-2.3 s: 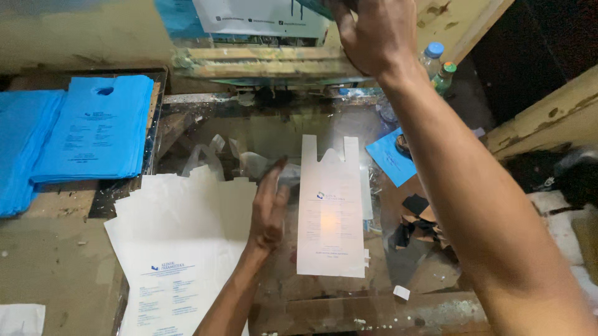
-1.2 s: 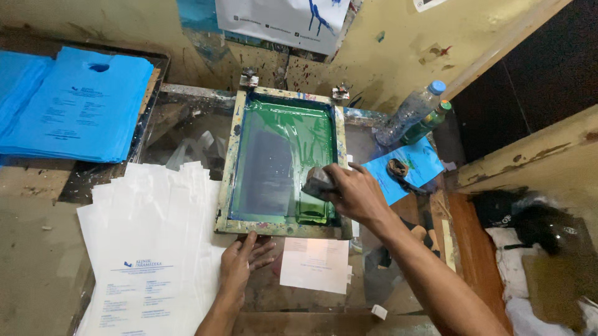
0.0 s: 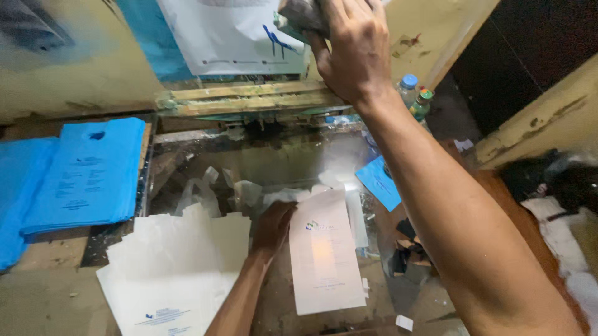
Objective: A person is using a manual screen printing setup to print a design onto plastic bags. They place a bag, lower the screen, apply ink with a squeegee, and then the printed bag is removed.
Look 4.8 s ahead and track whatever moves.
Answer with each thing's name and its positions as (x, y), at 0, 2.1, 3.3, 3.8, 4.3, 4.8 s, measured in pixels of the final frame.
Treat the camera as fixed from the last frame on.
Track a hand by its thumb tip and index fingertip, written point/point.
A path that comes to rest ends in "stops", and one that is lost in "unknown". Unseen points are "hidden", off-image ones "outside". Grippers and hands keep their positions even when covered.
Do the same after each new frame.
wooden squeegee: (305, 17) (297, 19) (291, 26) (292, 26) (295, 38) (298, 43)
white plastic bag: (324, 252) hidden (64, 331) stops
white plastic bag: (173, 285) hidden (323, 248) (322, 246) stops
right hand: (314, 41)/(317, 5) (304, 51)/(301, 10) (297, 53)/(297, 16) (302, 49)/(310, 18) (305, 46)/(322, 27) (303, 41)/(318, 24)

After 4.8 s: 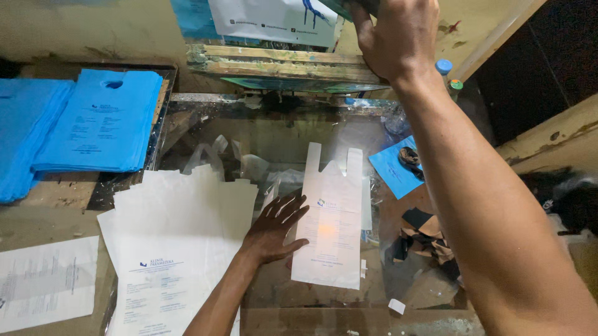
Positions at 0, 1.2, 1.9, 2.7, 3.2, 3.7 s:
wooden squeegee: (348, 6) (314, 147) (321, 172) outside outside outside
hinged wooden printing screen: (285, 69) (287, 160) (285, 162) (286, 64) stops
white plastic bag: (329, 223) (324, 257) (324, 257) (331, 228) (155, 248) outside
white plastic bag: (170, 259) (170, 259) (170, 259) (170, 259) (170, 259) (145, 300)
left hand: (308, 247)/(309, 211) (262, 236)/(265, 242) (264, 235)/(266, 241) (315, 190)/(315, 180) (60, 259)/(74, 253) (188, 304)/(182, 268)
right hand: (354, 3)/outside (322, 160)/(317, 143) (329, 184)/(323, 169) (350, 14)/outside unknown

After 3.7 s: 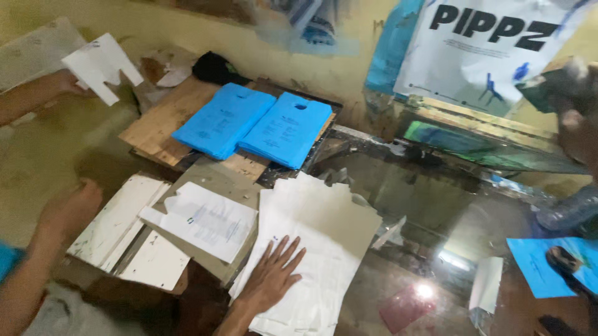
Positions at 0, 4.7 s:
white plastic bag: (304, 257) (470, 261)
left hand: (303, 284)/(308, 254) (430, 202)/(433, 189)

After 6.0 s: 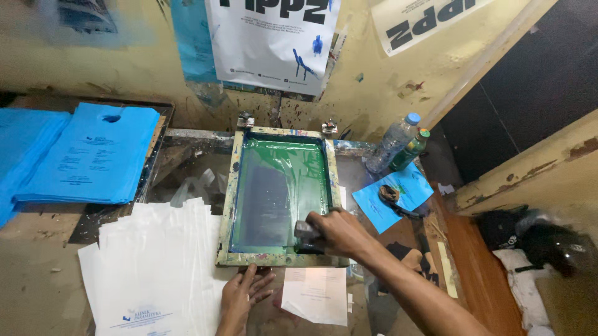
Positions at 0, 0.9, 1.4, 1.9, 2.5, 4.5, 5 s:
wooden squeegee: (310, 234) (348, 51) (345, 44) (346, 59) (344, 49) hidden hidden
hinged wooden printing screen: (283, 197) (305, 114) stops
white plastic bag: (315, 291) (320, 259) (157, 269) (22, 320) (22, 320) hidden hidden
white plastic bag: (154, 278) (154, 278) (154, 278) (163, 335) (315, 265) (330, 250) (328, 249)
left hand: (255, 269)/(259, 275) (309, 222)/(307, 204) (79, 277)/(81, 274) outside (329, 271)/(328, 248) (299, 269)/(302, 235) (299, 269)/(302, 235)
right hand: (313, 244)/(317, 227) (352, 71)/(359, 46) (349, 67)/(360, 40) (352, 80)/(363, 54) (350, 71)/(359, 42) unknown

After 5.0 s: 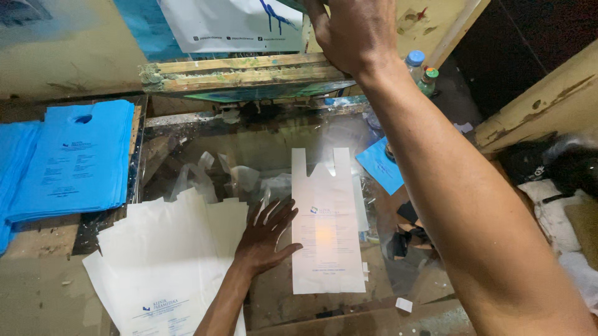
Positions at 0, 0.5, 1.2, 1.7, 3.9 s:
wooden squeegee: hidden outside (301, 141) (303, 182) hidden
hinged wooden printing screen: (248, 77) (248, 77) (266, 176) (258, 175) (252, 80)
white plastic bag: (326, 228) (315, 249) stops
white plastic bag: (168, 274) (168, 274) (168, 274) (168, 274) (176, 296)
left hand: (300, 250)/(298, 214) (284, 227)/(280, 198) (261, 252)/(268, 254) (259, 254)/(257, 266) (189, 334)/(174, 297)

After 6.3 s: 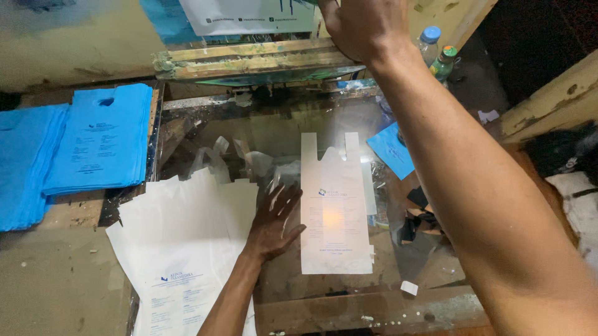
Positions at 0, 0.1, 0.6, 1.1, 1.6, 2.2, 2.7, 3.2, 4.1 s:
wooden squeegee: hidden outside (317, 107) (313, 185) (316, 185) outside outside outside outside
hinged wooden printing screen: (259, 64) (259, 64) (277, 159) (271, 156) (271, 160) (249, 57) stops
white plastic bag: (334, 211) (320, 232) (320, 232) (320, 232) (320, 232) (332, 215) (236, 241) (31, 307) hidden
white plastic bag: (187, 263) (187, 263) (187, 263) (187, 263) (187, 263) (187, 263) (187, 263) (195, 286) (326, 224)
left hand: (305, 231)/(301, 197) (288, 206)/(288, 178) (265, 225)/(275, 222) (265, 233)/(272, 234) (267, 235)/(273, 237) (316, 173)/(307, 145) (171, 231)/(173, 226) (197, 315)/(175, 276) (359, 234)/(343, 202)

